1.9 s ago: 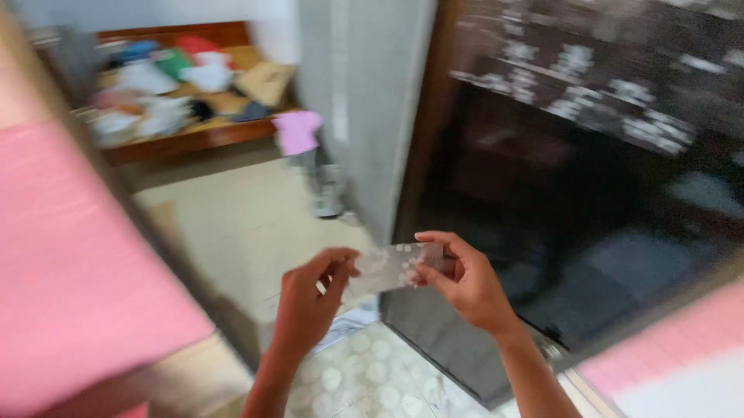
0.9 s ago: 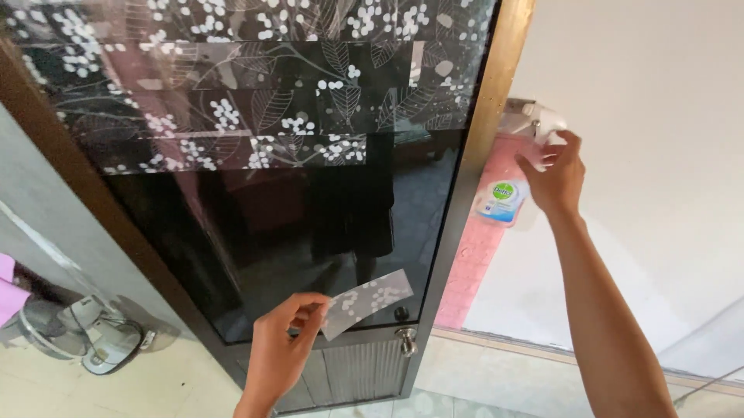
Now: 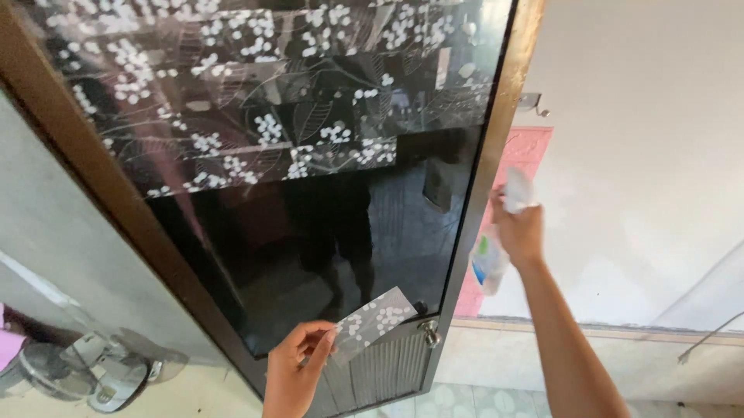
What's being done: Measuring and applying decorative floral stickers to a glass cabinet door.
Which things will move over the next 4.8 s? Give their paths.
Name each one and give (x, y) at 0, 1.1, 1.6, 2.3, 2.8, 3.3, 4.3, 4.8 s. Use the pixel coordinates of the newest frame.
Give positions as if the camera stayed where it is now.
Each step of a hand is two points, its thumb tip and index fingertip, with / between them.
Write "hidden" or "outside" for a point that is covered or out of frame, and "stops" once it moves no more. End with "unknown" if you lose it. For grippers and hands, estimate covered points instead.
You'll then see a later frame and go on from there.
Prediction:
floral sticker strip: (372, 323) (407, 260) (455, 173) (440, 153) (439, 147) stops
Dettol spray bottle: (498, 238) (543, 149) (557, 137) stops
left hand: (333, 335)/(335, 328) (370, 269)/(374, 266) (417, 174)/(422, 174) (405, 146)/(404, 151) (406, 141)/(402, 145) (407, 137)/(399, 145) (405, 181)/(426, 154) (399, 188)/(420, 152)
right hand: (495, 193)/(492, 201) (554, 99)/(564, 92) (483, 178)/(478, 159) (471, 139)/(472, 141) (471, 132)/(472, 132) (472, 130)/(472, 129) (477, 156)/(471, 142) (479, 155)/(475, 137)

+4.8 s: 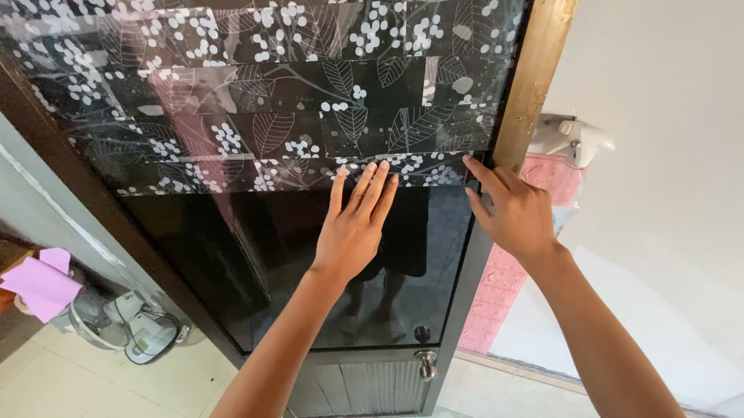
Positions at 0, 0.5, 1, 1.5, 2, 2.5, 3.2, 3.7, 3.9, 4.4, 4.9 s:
left hand: (373, 214)/(397, 178) (363, 209)/(387, 185) (360, 211)/(389, 182) (360, 215)/(388, 182) (354, 209)/(378, 180) (354, 210)/(380, 179) (372, 213)/(392, 174) (379, 210)/(394, 171) (379, 209)/(392, 171) (378, 213)/(395, 171) (378, 223)/(398, 173)
right hand: (473, 187)/(468, 166) (480, 196)/(471, 177) (477, 204)/(462, 188) (475, 208)/(462, 186) (469, 215)/(462, 185) (468, 217)/(462, 185) (450, 213)/(444, 171) (414, 204)/(402, 161) (414, 201)/(400, 159) (459, 199)/(446, 157) (471, 217)/(460, 178)

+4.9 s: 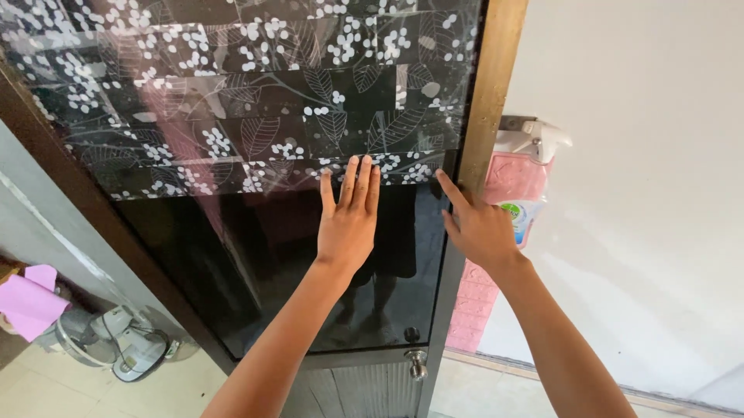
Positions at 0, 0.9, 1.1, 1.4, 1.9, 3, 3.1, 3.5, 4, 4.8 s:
left hand: (361, 219)/(377, 171) (358, 220)/(367, 178) (346, 255)/(345, 217) (323, 310)/(314, 274) outside unknown
right hand: (447, 211)/(434, 174) (451, 223)/(449, 181) (450, 238)/(449, 198) (434, 249)/(432, 211) outside outside outside unknown

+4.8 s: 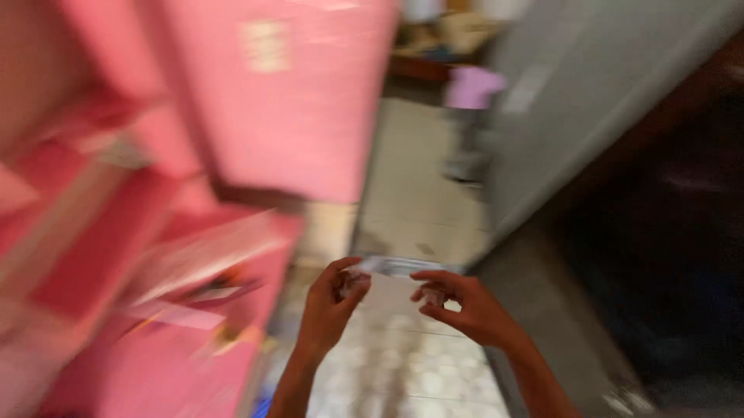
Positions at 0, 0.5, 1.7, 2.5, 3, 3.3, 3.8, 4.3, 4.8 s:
floral sticker strip: (392, 288) outside outside outside outside (631, 285) outside outside outside
left hand: (367, 283)/(362, 262) outside outside outside outside (583, 264)/(590, 263) outside outside outside
right hand: (421, 306)/(410, 279) outside outside outside outside (665, 298)/(666, 293) (408, 390)/(404, 391) outside outside

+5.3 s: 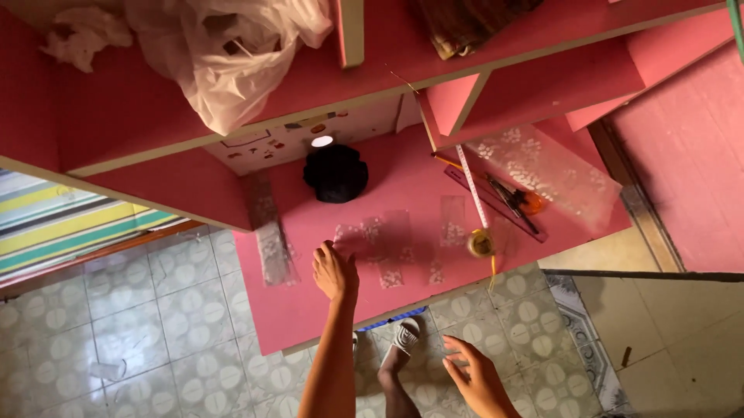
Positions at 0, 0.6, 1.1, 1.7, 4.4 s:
short floral sticker piece: (346, 239) (355, 264) (394, 303) (390, 320) hidden
bunch of floral sticker scraps: (398, 237) (398, 237) (398, 237) (398, 237) (405, 181)
left hand: (352, 256)/(332, 248) (350, 277)/(337, 264) (378, 311)/(382, 305) (365, 329)/(367, 332) (375, 294)/(413, 291)
right hand: (446, 361)/(444, 341) (425, 342)/(420, 322) (405, 328)/(405, 304) (409, 316)/(407, 309) (408, 232)/(415, 208)

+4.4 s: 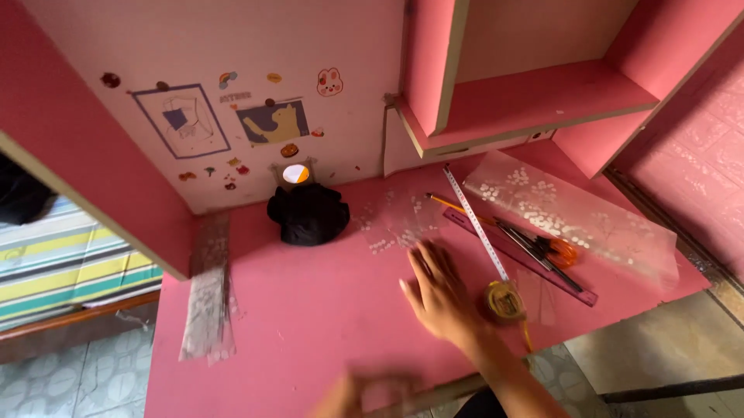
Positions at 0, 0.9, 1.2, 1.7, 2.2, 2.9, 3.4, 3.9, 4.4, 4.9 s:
bunch of floral sticker scraps: (398, 223) (422, 201) (421, 219) (422, 225) (422, 222) (412, 212) stops
yellow tape measure: (505, 302) (505, 302) (505, 302) (505, 302) (501, 297) (544, 278) stops
stack of clear backing strips: (208, 300) (208, 300) (208, 300) (208, 300) (208, 300) (208, 300) (208, 300) (208, 300) (231, 279) (279, 240)
bundled black cloth: (309, 214) (309, 214) (309, 214) (309, 214) (309, 214) (309, 214) (309, 214) (309, 214) (304, 210) (372, 243)
small clear film scraps: (538, 297) (538, 297) (538, 297) (515, 271) hidden hidden hidden hidden hidden hidden
left hand: (347, 367)/(411, 371) (394, 236)/(390, 200) (416, 243)/(418, 219) (409, 241)/(415, 216) (410, 242)/(410, 217) (400, 238)/(391, 210) (412, 239)/(409, 213) (332, 278)/(330, 241) (235, 315)/(222, 286) (280, 269)/(277, 243)
right hand: (402, 282)/(410, 250) (413, 250)/(415, 220) (532, 361)/(542, 311) (533, 271)/(538, 243) (455, 299)/(474, 255) (425, 257)/(427, 221) (439, 234)/(436, 206) (422, 221)/(426, 194) (310, 233)/(319, 190) (380, 262)/(381, 231)

